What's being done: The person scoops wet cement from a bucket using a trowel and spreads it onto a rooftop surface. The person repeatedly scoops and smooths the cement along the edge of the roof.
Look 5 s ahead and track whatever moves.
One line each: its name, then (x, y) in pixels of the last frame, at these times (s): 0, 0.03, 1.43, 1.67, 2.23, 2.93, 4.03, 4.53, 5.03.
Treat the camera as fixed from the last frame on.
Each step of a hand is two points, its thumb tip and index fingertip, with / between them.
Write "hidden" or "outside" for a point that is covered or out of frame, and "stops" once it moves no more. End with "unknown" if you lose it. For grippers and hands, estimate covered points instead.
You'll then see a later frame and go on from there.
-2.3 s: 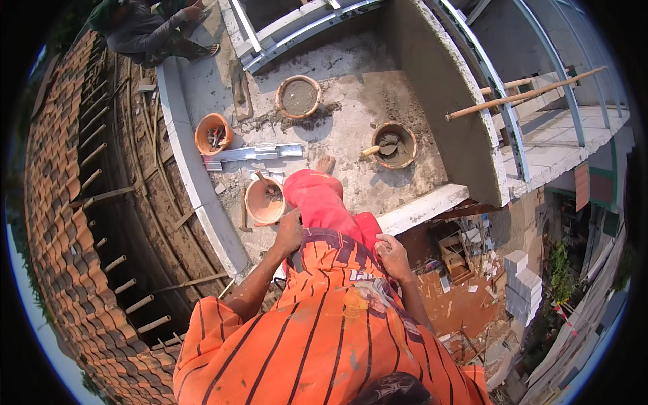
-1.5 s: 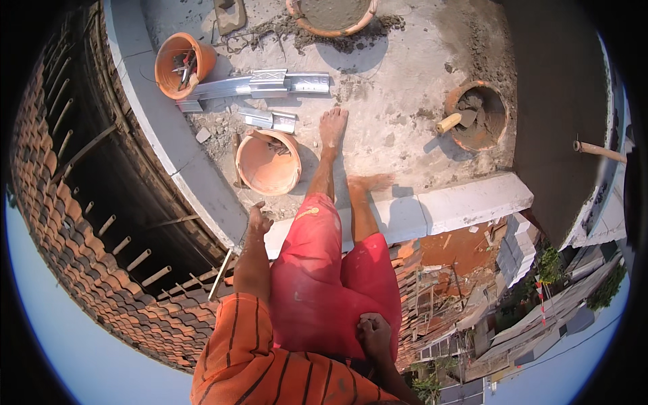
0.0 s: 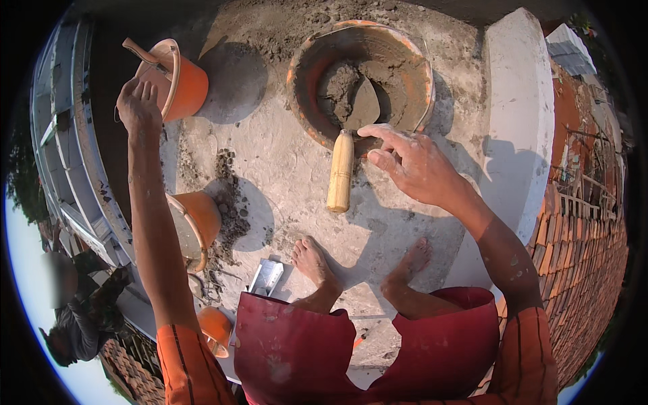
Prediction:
wooden-handled trowel: (350, 140) (350, 140) (431, 46) (440, 46) (477, 112) (420, 147) (374, 137) (343, 142) (435, 146)
cement-crusted orange bucket: (361, 89) (361, 89) (317, 113) (321, 110) (346, 121) (345, 168) (338, 160) (333, 144) (352, 139)
orange bucket with a wooden-handled tool: (172, 83) (173, 81) (170, 96) stops
left hand: (137, 81)/(143, 75) (149, 68)/(155, 62) (249, 126)/(261, 113) (253, 121)/(264, 112) (291, 136)/(290, 105) (318, 166)/(324, 118) (284, 156)/(290, 116) (266, 146)/(269, 106) (298, 124)/(308, 82)
right hand: (373, 160)/(370, 143) (358, 149)/(356, 134) (423, 66)/(432, 56) (419, 75)/(424, 64) (460, 137)/(474, 124) (431, 169)/(442, 166) (401, 166)/(407, 168) (395, 141)/(382, 140) (448, 180)/(449, 180)

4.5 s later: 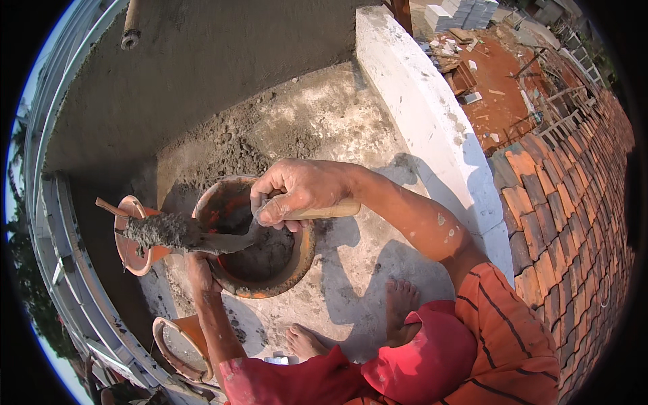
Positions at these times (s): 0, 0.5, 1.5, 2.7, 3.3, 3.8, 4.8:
wooden-handled trowel: (238, 235) (364, 194) (373, 88) (347, 98) (288, 240) (278, 223) (222, 224)
cement-crusted orange bucket: (253, 238) (268, 226) (272, 236) (269, 235) (291, 224) (266, 228) (192, 231)
left hand: (213, 256)/(206, 224) (225, 231)/(223, 195) (238, 239)/(234, 199) (229, 242)/(226, 201) (253, 233)/(249, 195) (207, 231)/(210, 202) (183, 339)/(194, 334)
right hand: (264, 218)/(269, 220) (389, 218)/(394, 216) (377, 94)/(376, 98) (368, 113)/(370, 118) (315, 249)/(322, 236) (314, 239)/(321, 222) (264, 250)/(264, 228)

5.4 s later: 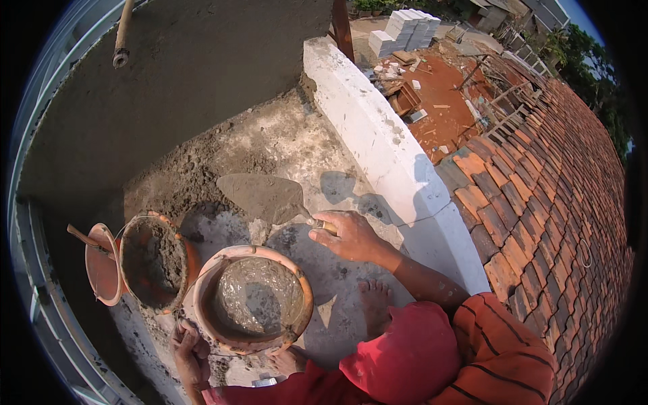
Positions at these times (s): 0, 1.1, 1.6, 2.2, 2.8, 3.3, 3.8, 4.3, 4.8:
wooden-handled trowel: (278, 204) (305, 260) (276, 251) (348, 136) (304, 270) (287, 240) (247, 161) (340, 226) (301, 268)
pale-rimmed orange bucket of wet cement: (253, 300) (270, 278) (264, 285) (250, 303) (264, 276) (264, 276) (270, 268) (266, 267) (264, 273)
left hand: (189, 332)/(191, 329) (220, 280)/(228, 265) (200, 302)/(213, 290) (189, 317)/(196, 308) (222, 261)/(235, 252) (208, 269)/(219, 259) (210, 266)/(221, 260) (215, 255)/(227, 245) (214, 256)/(227, 247)
right hand: (314, 234)/(318, 214) (344, 264)/(350, 260) (319, 261)/(325, 253) (350, 144)/(349, 155) (325, 281)/(337, 273) (322, 251)/(332, 247) (263, 152)/(273, 160) (377, 234)/(385, 226) (338, 270)/(347, 266)

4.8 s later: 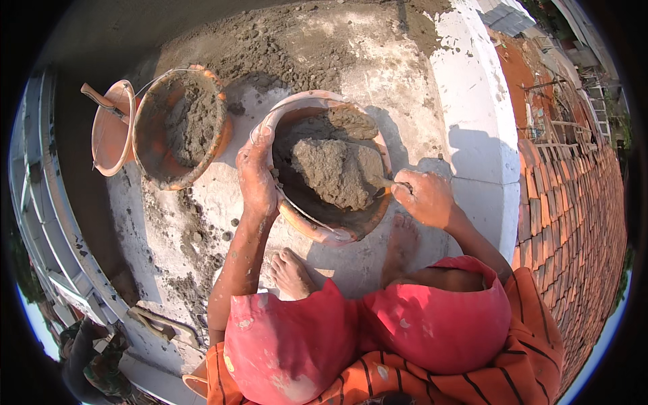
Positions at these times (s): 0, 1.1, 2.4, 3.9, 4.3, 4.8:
wooden-handled trowel: (354, 176) (453, 153) (343, 84) (419, 24) (444, 18) (388, 68)
pale-rimmed orange bucket of wet cement: (324, 167) (272, 193) (274, 193) (274, 203) (284, 191) (282, 190)
left hand: (266, 128)/(281, 124) (195, 185)/(205, 176) (198, 187)/(211, 177) (196, 197)/(206, 188) (205, 185)/(216, 175) (205, 185)/(215, 173)
right hand: (397, 192)/(403, 191) (458, 163)/(456, 168) (407, 127)/(405, 104) (419, 17)/(422, 26) (447, 31)/(453, 37) (436, 67)/(423, 70)

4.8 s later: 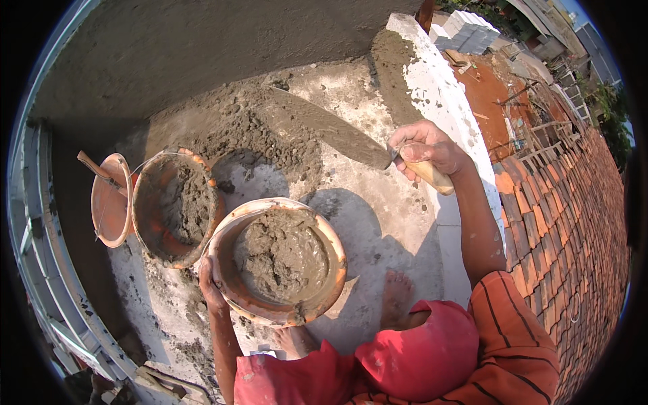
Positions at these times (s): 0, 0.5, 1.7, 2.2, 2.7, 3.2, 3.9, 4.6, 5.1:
wooden-handled trowel: (359, 145) (376, 99) (383, 82) (420, 91) (380, 80) (417, 77) (363, 270) (281, 285) (443, 226)
pale-rimmed orange bucket of wet cement: (276, 262) (273, 273) (270, 271) (276, 263) (273, 270) (277, 260) (326, 263) (268, 234) (264, 252)
left hand: (203, 262)/(212, 250) (198, 271)/(205, 262) (197, 270)/(206, 260) (203, 263)/(213, 251) (199, 269)/(209, 259) (204, 260)/(217, 249) (312, 240)/(316, 214) (204, 265)/(209, 259) (202, 265)/(205, 267)
right hand: (403, 137)/(393, 139) (378, 107)/(379, 111) (374, 98)/(380, 97) (402, 112)/(405, 107) (367, 94)/(377, 95) (409, 97)/(403, 93) (376, 283)/(383, 279) (346, 294)/(346, 277) (448, 236)/(445, 243)

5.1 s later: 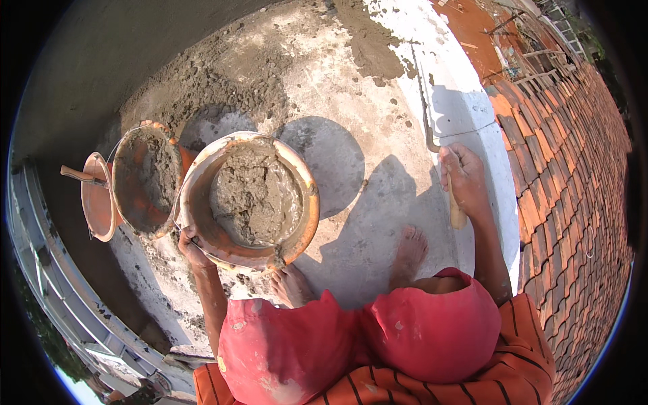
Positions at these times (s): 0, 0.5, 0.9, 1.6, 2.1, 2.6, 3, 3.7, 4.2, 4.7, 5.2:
wooden-handled trowel: (431, 137) (353, 78) (360, 85) (387, 73) (292, 136) (406, 148) (338, 178) (317, 188) (415, 167) (401, 150) (428, 159)
pale-rimmed orange bucket of wet cement: (249, 201) (252, 207) (249, 207) (252, 204) (249, 202) (255, 197) (279, 191) (272, 193) (250, 200) (248, 200) (244, 202)
left hand: (191, 229)/(194, 230) (191, 230)/(195, 231) (188, 235)/(195, 232) (191, 231)/(194, 234) (192, 227)/(197, 221) (199, 221)/(201, 221) (239, 204)/(236, 169) (213, 220)/(210, 206) (193, 233)/(194, 232) (191, 231)/(191, 236) (193, 231)/(195, 226)
right hand: (438, 147)/(438, 158) (357, 88)/(367, 94) (365, 95)/(373, 102) (393, 90)/(399, 91) (373, 177)/(373, 150) (437, 181)/(437, 182) (369, 200)/(373, 181) (363, 214)/(367, 201) (431, 189)/(431, 200) (408, 174)/(413, 170) (434, 186)/(441, 181)

